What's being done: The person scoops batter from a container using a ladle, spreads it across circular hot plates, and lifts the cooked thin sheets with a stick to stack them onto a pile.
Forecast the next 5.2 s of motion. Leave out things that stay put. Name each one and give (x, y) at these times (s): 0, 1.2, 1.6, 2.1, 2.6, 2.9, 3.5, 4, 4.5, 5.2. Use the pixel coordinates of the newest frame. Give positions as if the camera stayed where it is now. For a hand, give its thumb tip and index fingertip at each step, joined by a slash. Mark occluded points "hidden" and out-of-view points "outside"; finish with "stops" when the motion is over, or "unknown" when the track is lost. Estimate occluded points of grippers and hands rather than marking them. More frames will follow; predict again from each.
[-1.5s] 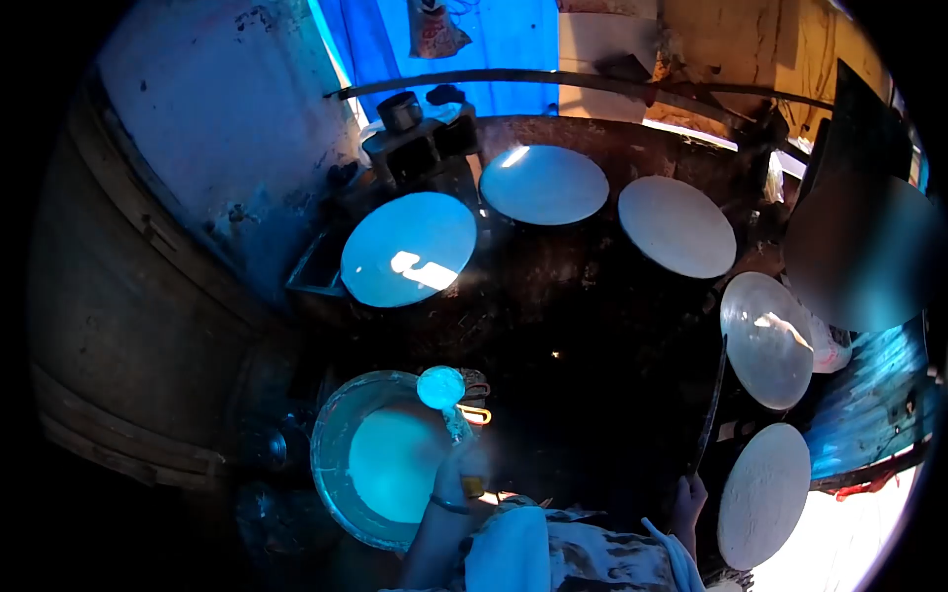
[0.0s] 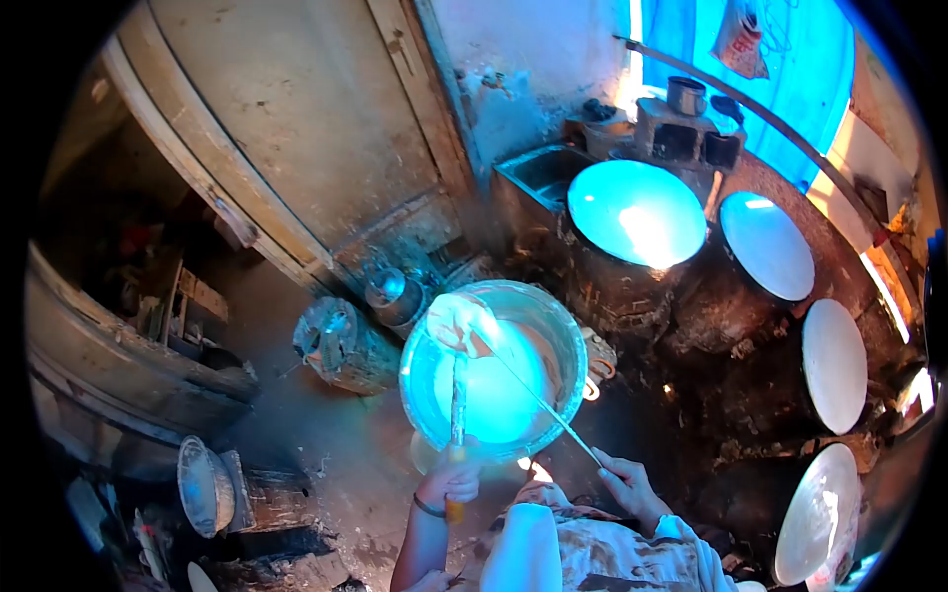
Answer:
metal ladle with yellow handle: (458, 403) (775, 301) (867, 435) (830, 551) (827, 544) (839, 533) (856, 490) (843, 449) (851, 430) (875, 403)
long flat wooden stick: (548, 407) (807, 395) (829, 492) (801, 571) (797, 566) (807, 555) (823, 535) (832, 538) (838, 525) (822, 528)
left hand: (468, 459)/(477, 446) (750, 323)/(767, 326) (847, 441)/(852, 450) (819, 555)/(815, 552) (818, 523)/(824, 530) (831, 515)/(835, 523) (840, 478)/(845, 480) (819, 454)/(831, 445) (829, 444)/(830, 437) (856, 432)/(858, 425)
right hand: (602, 473)/(595, 452) (759, 468)/(777, 456) (798, 522)/(814, 513) (769, 569)/(770, 573) (791, 558)/(791, 558) (804, 548)/(802, 550) (818, 532)/(814, 534) (816, 541)/(814, 542) (816, 554)/(814, 552) (801, 572)/(799, 567)

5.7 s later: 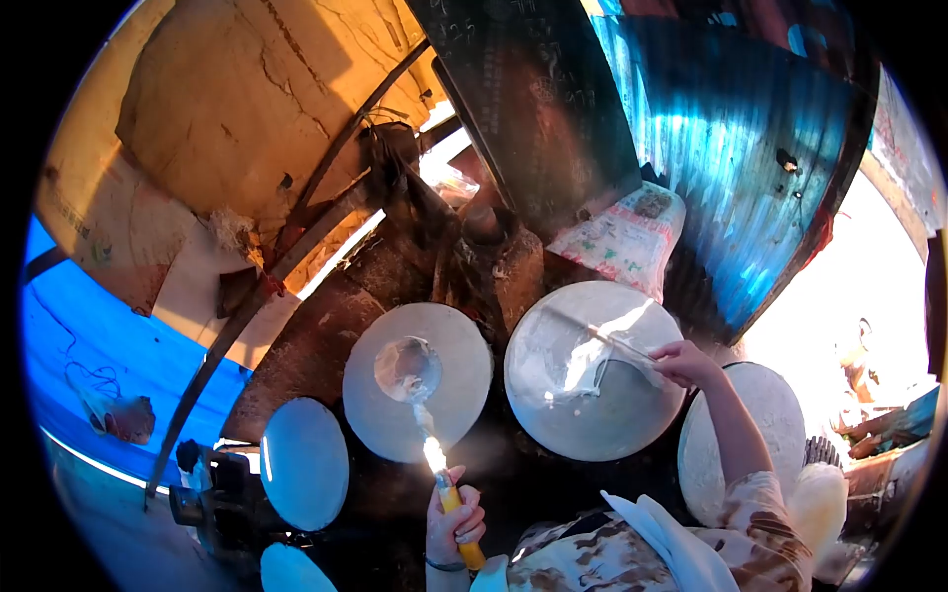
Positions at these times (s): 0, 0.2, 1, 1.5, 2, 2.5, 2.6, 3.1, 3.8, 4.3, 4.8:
metal ladle with yellow handle: (431, 443) (428, 448) (460, 457) (450, 507) (399, 573) (415, 567) (421, 564) (448, 550) (483, 542) (496, 538) (592, 441)
long flat wooden stick: (610, 340) (600, 403) (619, 409) (578, 425) (564, 479) (599, 487) (625, 478) (630, 468) (634, 447) (624, 436) (649, 455)
left hand: (466, 509)/(458, 470) (466, 509)/(455, 469) (492, 515)/(484, 476) (474, 556)/(469, 528) outside/(420, 583) outside/(433, 576) outside/(439, 575) (457, 591)/(472, 565) (477, 582)/(487, 567) (493, 574)/(507, 567) (617, 470)/(610, 461)
right hand: (655, 366)/(648, 359) (661, 414)/(652, 409) (681, 412)/(671, 406) (633, 461)/(621, 448) (560, 508)/(560, 512) (599, 516)/(593, 507) (621, 506)/(613, 500) (633, 513)/(630, 498) (618, 468)/(621, 453) (624, 457)/(623, 441) (637, 500)/(636, 484)

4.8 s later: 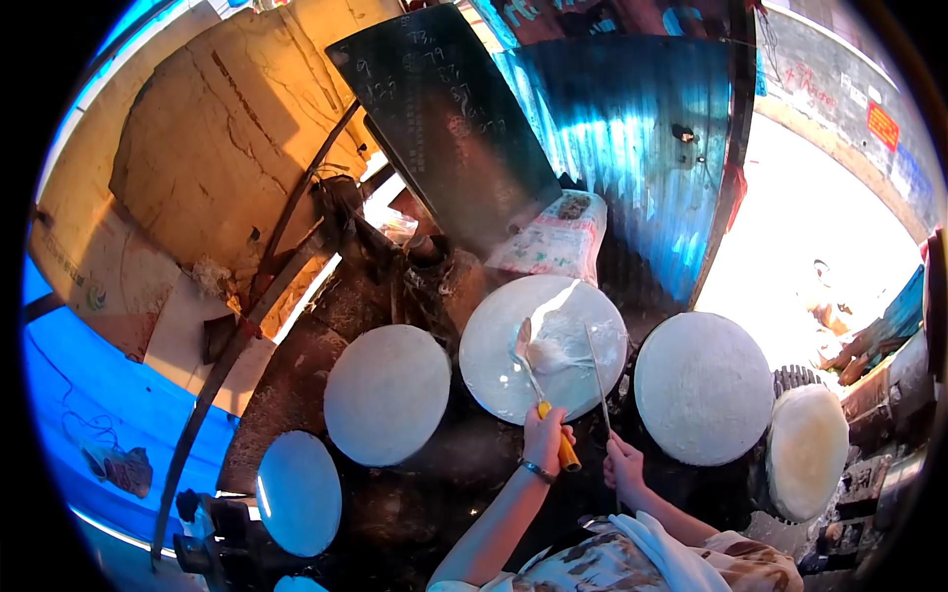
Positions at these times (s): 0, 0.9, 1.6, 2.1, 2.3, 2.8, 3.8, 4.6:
metal ladle with yellow handle: (536, 388) (485, 370) (459, 546) (594, 437) (590, 437) (564, 472) (454, 548) (546, 565)
long flat wooden stick: (603, 403) (533, 313) (576, 431) (653, 426) (636, 431) (577, 454) (593, 417) (751, 405)
left hand: (566, 408)/(559, 403) (496, 399)/(504, 393) (478, 564)/(478, 572) (607, 477)/(602, 468) (603, 481)/(597, 474) (567, 501)/(577, 495) (482, 579)/(483, 565) outside
right hand: (604, 446)/(601, 434) (580, 388)/(577, 367) (598, 479)/(599, 467) (655, 467)/(652, 452) (644, 474)/(644, 458) (602, 498)/(597, 483) (617, 471)/(619, 452) (754, 420)/(752, 414)

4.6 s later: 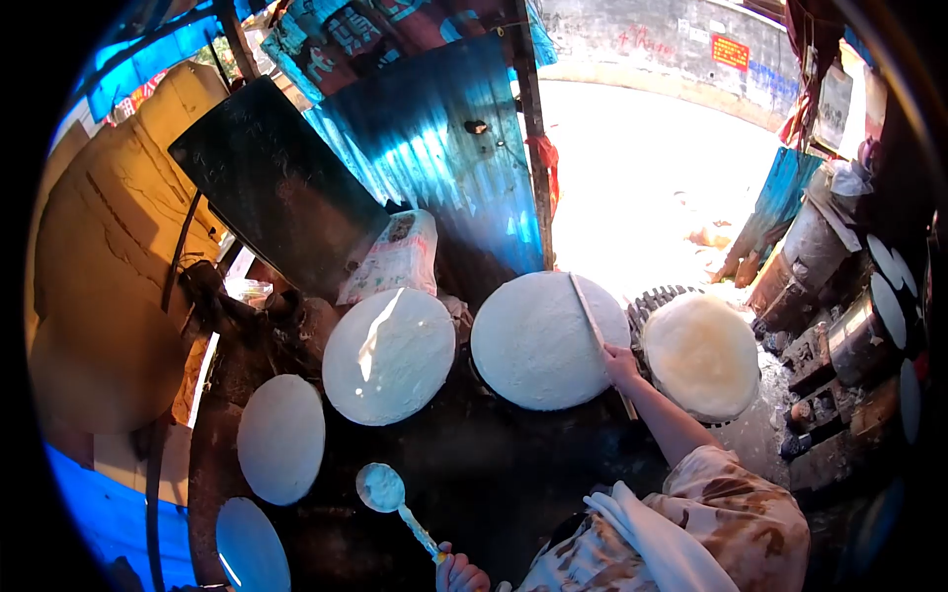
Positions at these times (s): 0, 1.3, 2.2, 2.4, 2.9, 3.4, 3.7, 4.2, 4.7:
metal ladle with yellow handle: (416, 530) (494, 545) (519, 515) (521, 489) (514, 503) (513, 502) (505, 523) (510, 532) (507, 531)
long flat wooden stick: (598, 336) (578, 421) (548, 342) (553, 374) (544, 331) (590, 369) (564, 370) (551, 329) (600, 377)
left hand: (446, 557)/(444, 556) (521, 568)/(527, 551) (548, 539)/(550, 528) (551, 519)/(556, 503) (546, 529)/(546, 512) (545, 528)/(548, 510) (541, 546)/(539, 531) stops
right hand: (607, 348)/(605, 343) (625, 460)/(620, 445) (580, 372)/(578, 364) (602, 401)/(593, 389) (583, 351)/(575, 342) (633, 408)/(626, 398) (604, 406)/(598, 401) (586, 353)/(575, 337) (660, 373)/(643, 370)

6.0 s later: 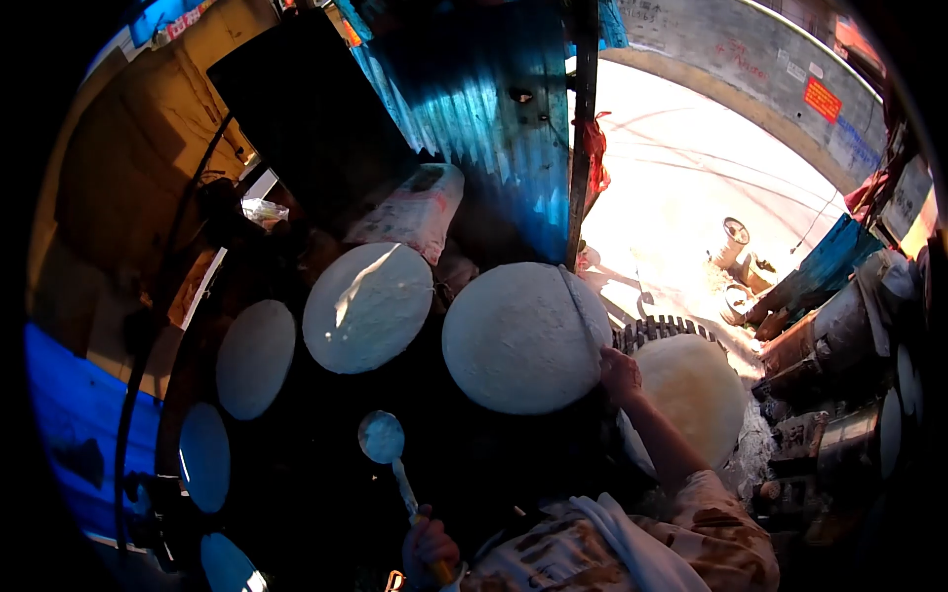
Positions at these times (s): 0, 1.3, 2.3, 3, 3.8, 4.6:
metal ladle with yellow handle: (404, 487) outside outside outside outside (506, 571)
long flat wooden stick: (584, 323) (269, 563) outside outside (224, 534) (750, 347)
thin round cooked sheet: (231, 567) (231, 567) (231, 567) (228, 590) (319, 518) (606, 369)
left hand: (418, 517)/(422, 519) outside outside outside outside (421, 536)/(419, 538)
right hand: (605, 359)/(602, 347) (281, 564)/(280, 566) outside outside (249, 515)/(245, 516) (708, 380)/(702, 386)

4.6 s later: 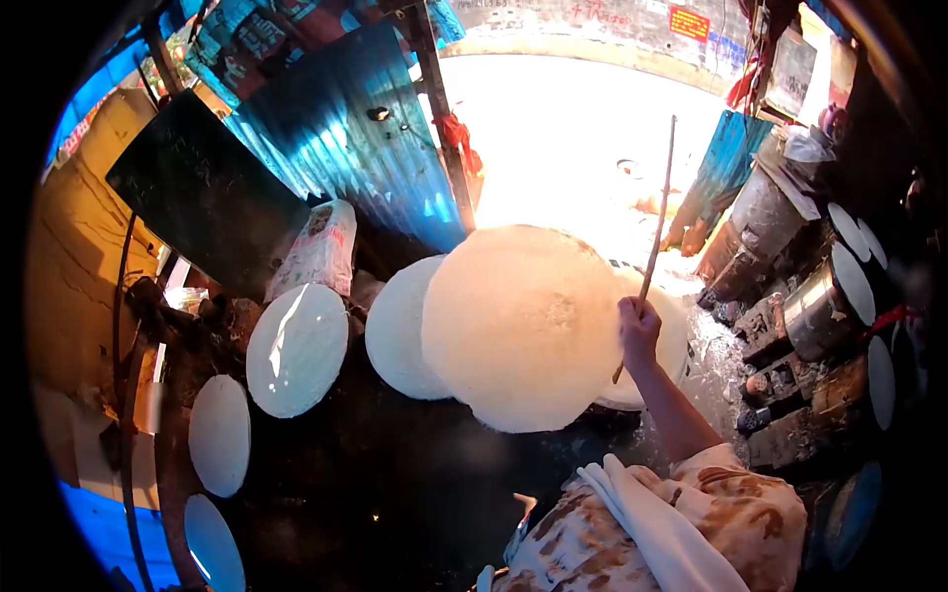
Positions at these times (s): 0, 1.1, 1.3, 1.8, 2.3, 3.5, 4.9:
metal ladle with yellow handle: (511, 551) outside outside outside outside outside outside
long flat wooden stick: (653, 255) (673, 312) (624, 412) outside outside outside outside
thin round cooked sheet: (523, 327) (584, 384) (584, 384) hidden hidden hidden hidden
left hand: (416, 544)/(415, 546) outside outside outside outside outside outside
right hand: (624, 301)/(621, 308) (668, 331)/(672, 332) (526, 355)/(525, 339) outside outside outside outside

